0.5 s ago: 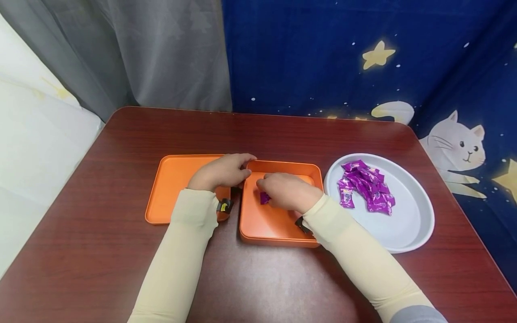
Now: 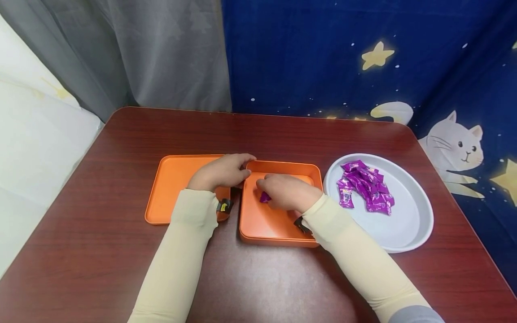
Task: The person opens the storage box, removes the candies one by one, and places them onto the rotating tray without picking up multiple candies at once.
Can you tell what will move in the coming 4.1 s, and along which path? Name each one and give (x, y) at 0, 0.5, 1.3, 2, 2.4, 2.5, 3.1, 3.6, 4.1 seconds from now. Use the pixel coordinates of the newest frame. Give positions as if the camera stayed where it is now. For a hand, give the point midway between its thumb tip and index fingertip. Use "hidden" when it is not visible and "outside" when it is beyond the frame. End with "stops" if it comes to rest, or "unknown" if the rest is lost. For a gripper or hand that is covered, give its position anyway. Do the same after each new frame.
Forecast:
purple wrapped candy: (265, 197) (265, 193) (282, 182) (298, 179) (313, 173) (318, 170) (341, 170) (350, 170) hidden
right hand: (261, 199) (260, 197) (276, 186) (292, 183) (307, 178) (312, 176) (335, 174) (346, 177) unknown

